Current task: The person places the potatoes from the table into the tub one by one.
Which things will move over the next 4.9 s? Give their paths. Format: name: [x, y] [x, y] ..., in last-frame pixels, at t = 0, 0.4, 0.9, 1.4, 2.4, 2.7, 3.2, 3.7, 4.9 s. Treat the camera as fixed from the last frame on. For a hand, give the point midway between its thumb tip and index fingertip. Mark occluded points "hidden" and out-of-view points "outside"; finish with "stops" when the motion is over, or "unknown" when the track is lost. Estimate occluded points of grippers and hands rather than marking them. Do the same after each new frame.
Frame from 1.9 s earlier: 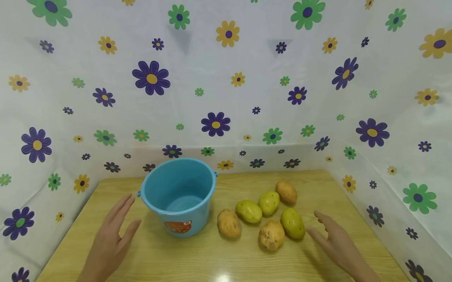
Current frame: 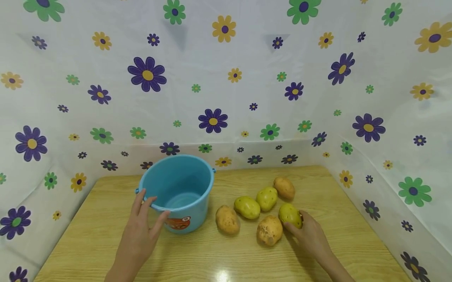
yellow-green potato: [290, 216] [291, 216] [293, 216] [297, 210] [266, 180] [245, 173] [213, 168] [186, 177] [179, 202]
right hand: [291, 215] [292, 215] [294, 214] [298, 209] [268, 179] [247, 173] [216, 168] [191, 175] [192, 176]

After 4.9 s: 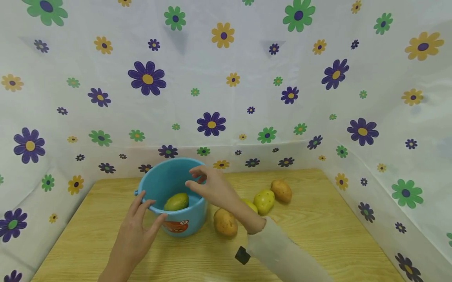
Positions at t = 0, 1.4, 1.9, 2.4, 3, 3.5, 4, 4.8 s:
right hand: [191, 177] [267, 172] [277, 184] [279, 199] [274, 215] [271, 220] [270, 223] [269, 225]

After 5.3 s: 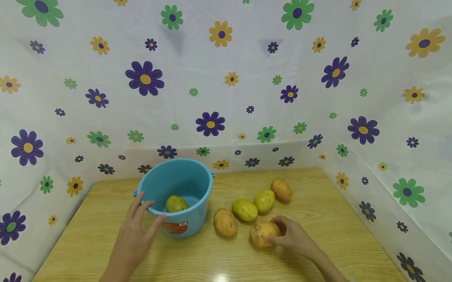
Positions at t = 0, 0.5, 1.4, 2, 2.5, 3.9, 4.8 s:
large speckled tan potato: [266, 234] [265, 228] [252, 210] [236, 191] [219, 176] [186, 169] [194, 202]
right hand: [267, 228] [268, 223] [257, 204] [242, 187] [224, 174] [193, 165] [198, 166]

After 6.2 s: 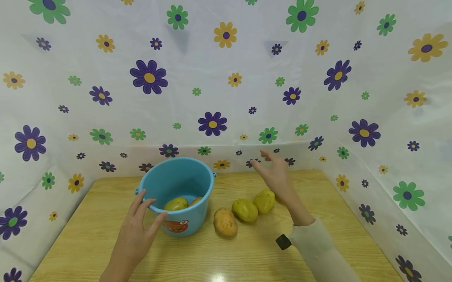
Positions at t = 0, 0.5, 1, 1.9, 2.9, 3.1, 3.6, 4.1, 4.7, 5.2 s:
smooth brown potato: [282, 192] [282, 192] [282, 192] [282, 192] [282, 190] [282, 190] [285, 188] [290, 187] [281, 180] [263, 171]
right hand: [256, 156] [272, 159] [285, 165] [289, 182] [283, 191] [283, 192] [286, 190] [291, 187] [281, 179] [264, 172]

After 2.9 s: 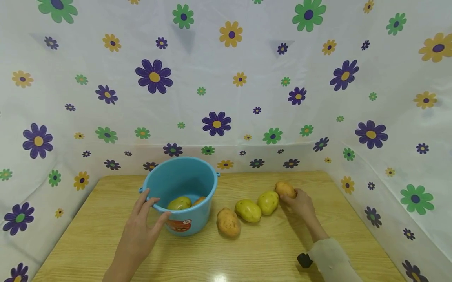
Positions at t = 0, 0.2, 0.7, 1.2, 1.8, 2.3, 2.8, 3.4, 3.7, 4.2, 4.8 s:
smooth brown potato: [286, 191] [286, 191] [290, 189] [295, 188] [285, 181] [268, 172] [243, 163] [207, 163] [198, 165] [192, 181] [195, 192]
right hand: [287, 192] [287, 193] [290, 191] [295, 188] [285, 180] [268, 172] [244, 165] [210, 164] [201, 166] [197, 170] [202, 169]

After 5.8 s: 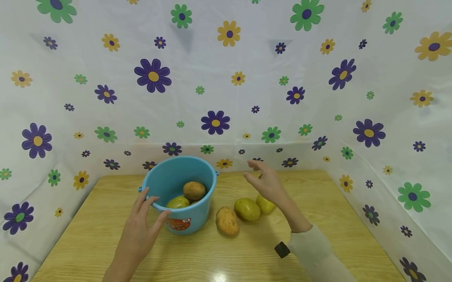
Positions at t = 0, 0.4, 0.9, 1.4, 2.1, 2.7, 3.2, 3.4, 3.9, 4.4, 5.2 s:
yellow-green potato: [266, 204] [266, 204] [266, 204] [266, 204] [267, 201] [266, 201] [266, 200] [266, 200] [268, 199] [275, 197] [267, 190]
right hand: [246, 168] [260, 171] [269, 183] [269, 190] [270, 195] [271, 198] [270, 199] [269, 199] [271, 199] [277, 200] [270, 191]

